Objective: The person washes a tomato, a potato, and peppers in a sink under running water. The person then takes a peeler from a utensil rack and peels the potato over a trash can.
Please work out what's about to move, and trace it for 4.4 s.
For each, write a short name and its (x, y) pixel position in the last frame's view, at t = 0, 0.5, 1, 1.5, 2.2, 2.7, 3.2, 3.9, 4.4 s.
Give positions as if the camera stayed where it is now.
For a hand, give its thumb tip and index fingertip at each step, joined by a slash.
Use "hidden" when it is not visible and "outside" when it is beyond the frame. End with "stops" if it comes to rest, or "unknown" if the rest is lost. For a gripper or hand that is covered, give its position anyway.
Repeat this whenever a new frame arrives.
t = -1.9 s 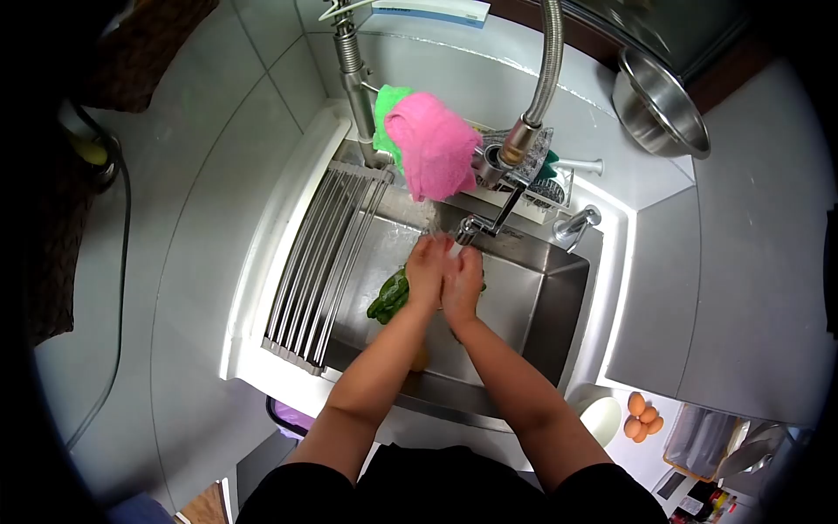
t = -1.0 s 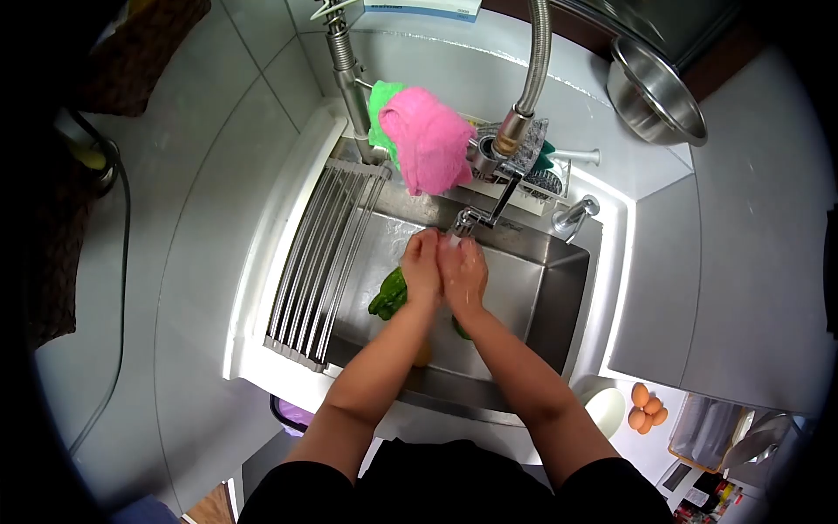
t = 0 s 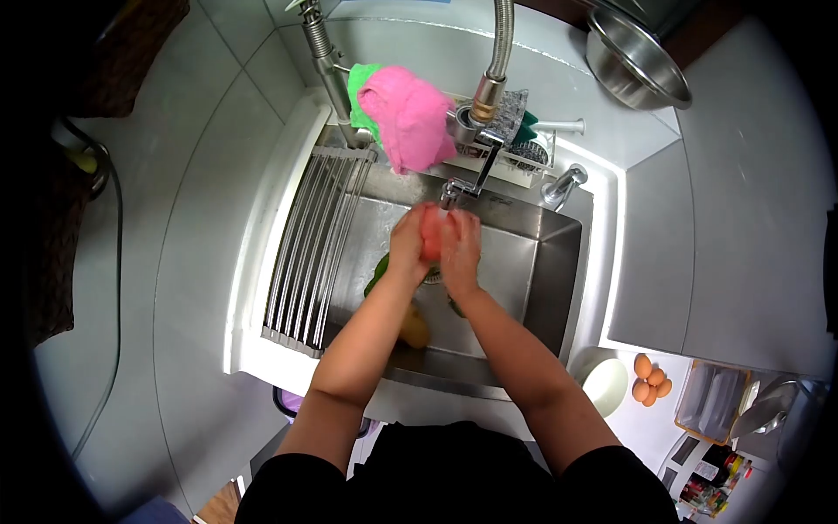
red tomato: (433, 233) (437, 249) (458, 310) (604, 386) stops
yellow potato: (414, 327) (414, 327) (414, 327) (409, 322) (435, 269) (429, 237) (433, 238) (428, 247) (430, 270)
left hand: (426, 207)/(431, 200) (420, 228)/(433, 224) (440, 253)/(437, 240) (410, 332)/(419, 323) (421, 246)/(438, 253) (432, 237)/(413, 217) (438, 230)/(421, 218) (405, 235)/(434, 244) (418, 258)/(421, 252)
right hand: (436, 233)/(452, 208) (459, 227)/(451, 227) (457, 302)/(450, 288) (590, 389)/(618, 371) (505, 330)/(524, 303) (434, 221)/(444, 225) (443, 208)/(440, 219) (448, 212)/(444, 209) (444, 236)/(438, 237)

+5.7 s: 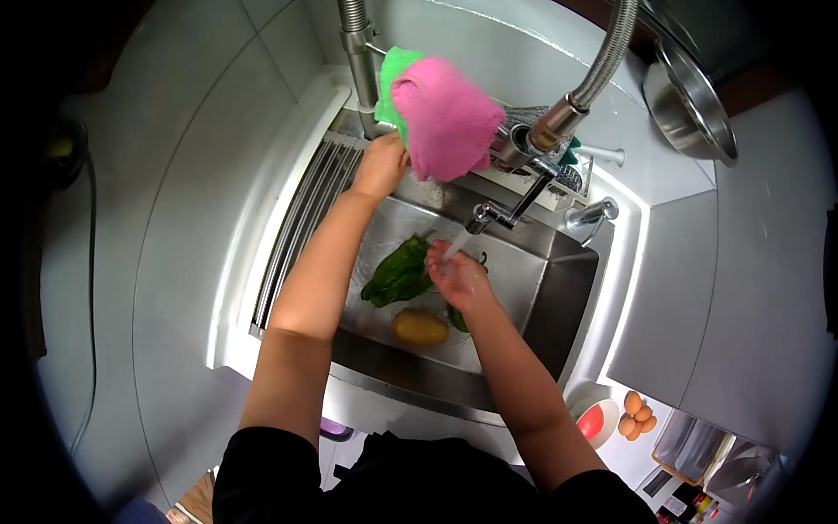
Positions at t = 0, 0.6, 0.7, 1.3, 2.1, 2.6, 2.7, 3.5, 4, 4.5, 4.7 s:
light green pepper: (407, 284) (407, 284) (407, 284) (407, 284) (429, 270) (437, 245) (439, 244) (436, 270) (436, 272) (410, 268) (403, 263)
left hand: (407, 150)/(411, 146) (420, 130)/(419, 126) (417, 129)/(421, 126) (413, 141)/(417, 135) (438, 266)/(419, 254) (429, 249)/(424, 248) (425, 242)/(425, 246) (448, 291)/(438, 243) (448, 286)/(428, 223) (438, 287)/(437, 254) (431, 280)/(430, 250)
right hand: (445, 245)/(435, 244) (444, 241)/(444, 244) (444, 240)/(443, 242) (444, 242)/(443, 243) (446, 265)/(458, 258) (445, 276)/(456, 278) (444, 277)/(454, 280) (447, 259)/(448, 245) (448, 264)/(448, 253) (447, 270)/(443, 254) (448, 264)/(451, 257)

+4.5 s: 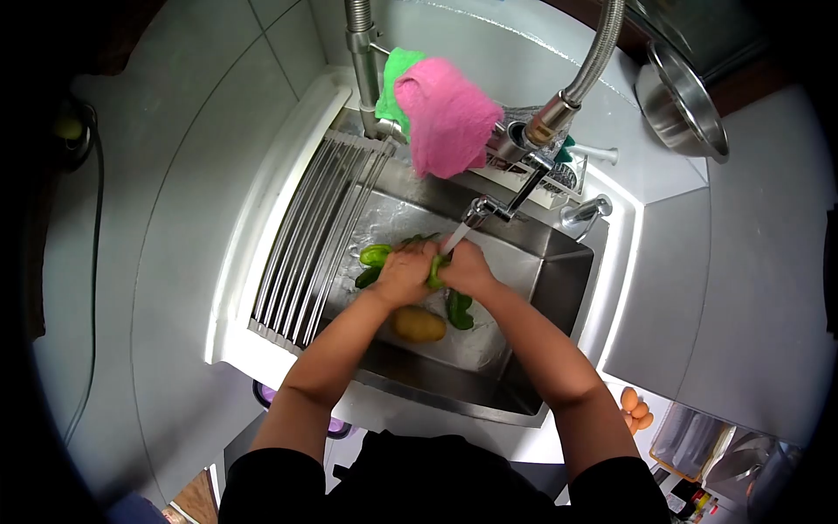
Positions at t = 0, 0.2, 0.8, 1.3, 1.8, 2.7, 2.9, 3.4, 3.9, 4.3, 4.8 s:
light green pepper: (409, 263) (402, 258) (449, 270) (416, 258) (417, 294) (414, 288) (424, 282) (437, 264) (443, 256) (436, 287) (435, 276)
left hand: (436, 283)/(435, 250) (429, 276)/(428, 246) (455, 286)/(454, 256) (434, 279)/(411, 248) (375, 290)/(374, 277) (370, 333)/(363, 307) (419, 306)/(408, 262) (439, 283)/(429, 246) (445, 282)/(437, 249) (445, 283)/(445, 269) (431, 268)/(428, 272)
right hand: (445, 265)/(441, 250) (446, 259)/(448, 253) (461, 272)/(468, 281) (487, 248)/(490, 267) (422, 317)/(425, 310) (432, 282)/(450, 263) (428, 286)/(438, 273) (432, 273)/(448, 247) (422, 264)/(445, 235) (437, 236)/(445, 240) (435, 260)/(448, 257)

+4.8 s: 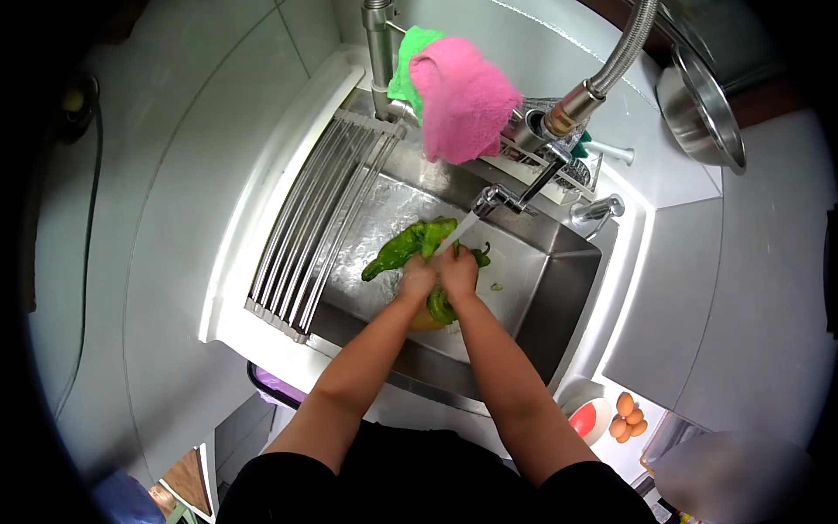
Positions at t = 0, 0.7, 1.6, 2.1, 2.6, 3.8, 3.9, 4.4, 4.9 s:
light green pepper: (439, 265) (435, 295) (359, 266) (295, 242) stops
curved green pepper: (478, 259) (478, 259) (466, 283) (461, 279) (437, 293) (416, 305) (416, 304) (415, 299) (391, 280)
pepper stem with core: hidden hidden hidden hidden hidden hidden hidden (458, 290) (342, 396)
left hand: (436, 256)/(432, 260) (437, 262)/(449, 271) (376, 246)/(343, 213) (349, 229)/(341, 202) (444, 319)/(437, 260) (432, 326)/(440, 288) (429, 323)/(437, 285) (429, 312)/(427, 272) (424, 288)/(398, 241)
right hand: (440, 248)/(453, 246) (444, 288)/(432, 299) (458, 288)/(467, 291) (446, 286)/(464, 276) (461, 307)/(458, 281) (446, 304)/(448, 289) (451, 296)/(455, 282) (455, 296)/(452, 281) (338, 408)/(332, 400)

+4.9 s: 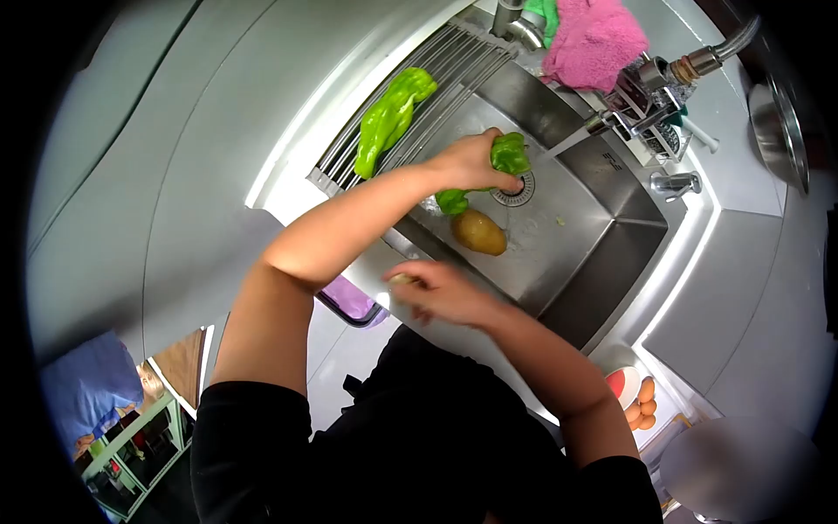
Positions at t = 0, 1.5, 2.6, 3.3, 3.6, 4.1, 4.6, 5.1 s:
curved green pepper: (487, 170) (528, 178) (531, 179) (518, 208) (513, 212) (513, 226) (515, 228) (452, 97)
left hand: (518, 189)/(496, 142) (522, 152)/(524, 157) (530, 191)/(530, 159) (521, 176)/(516, 181) (515, 185)/(510, 192) (500, 193)/(503, 206) (510, 221)/(506, 222) (444, 99)/(432, 64)
right hand: (393, 291)/(386, 283) (543, 168)/(539, 177) (537, 174)/(545, 161) (548, 181)/(541, 187) (512, 205)/(529, 209) (533, 220)/(523, 221) (528, 223)/(521, 226) (508, 230)/(495, 236)

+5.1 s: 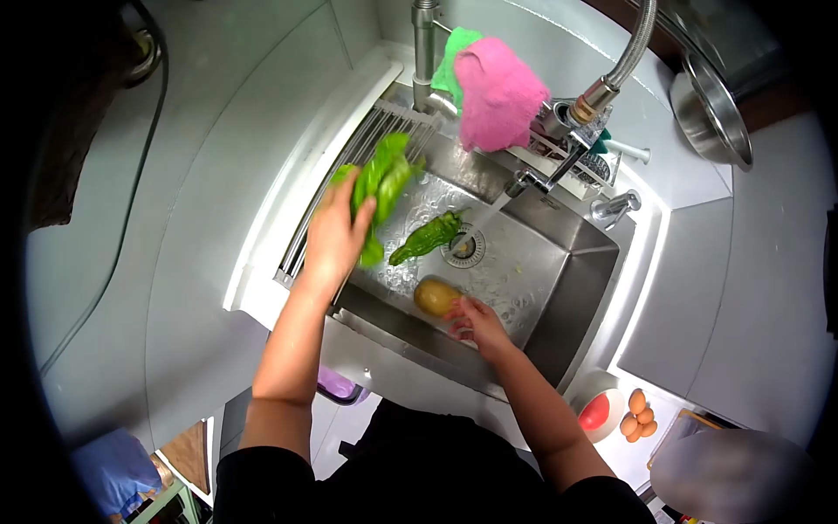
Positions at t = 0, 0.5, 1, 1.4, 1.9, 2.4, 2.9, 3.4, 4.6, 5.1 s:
curved green pepper: (381, 191) (384, 145) stops
dark green tapered pepper: (427, 237) (427, 237) (448, 247) (437, 276) (438, 291) (432, 302) (430, 314) (420, 308) (425, 293) (412, 274)
pepper stem with core: hidden hidden hidden hidden hidden hidden hidden (460, 315) hidden (314, 384)
left hand: (371, 200)/(356, 168) (444, 228)/(449, 218) (436, 265)/(440, 236) (433, 297)/(448, 260) (451, 310)/(462, 274) (436, 317)/(452, 290) (439, 330)/(455, 299) (435, 320)/(446, 296) (427, 311)/(458, 260) (440, 294)/(431, 225)
right hand: (460, 297)/(451, 304) (476, 286)/(472, 288) (484, 271)/(492, 265) (470, 288)/(470, 268) (473, 302)/(476, 275) (469, 314)/(470, 291) (466, 316)/(470, 295) (453, 310)/(464, 289) (492, 286)/(496, 273) (320, 403)/(308, 381)

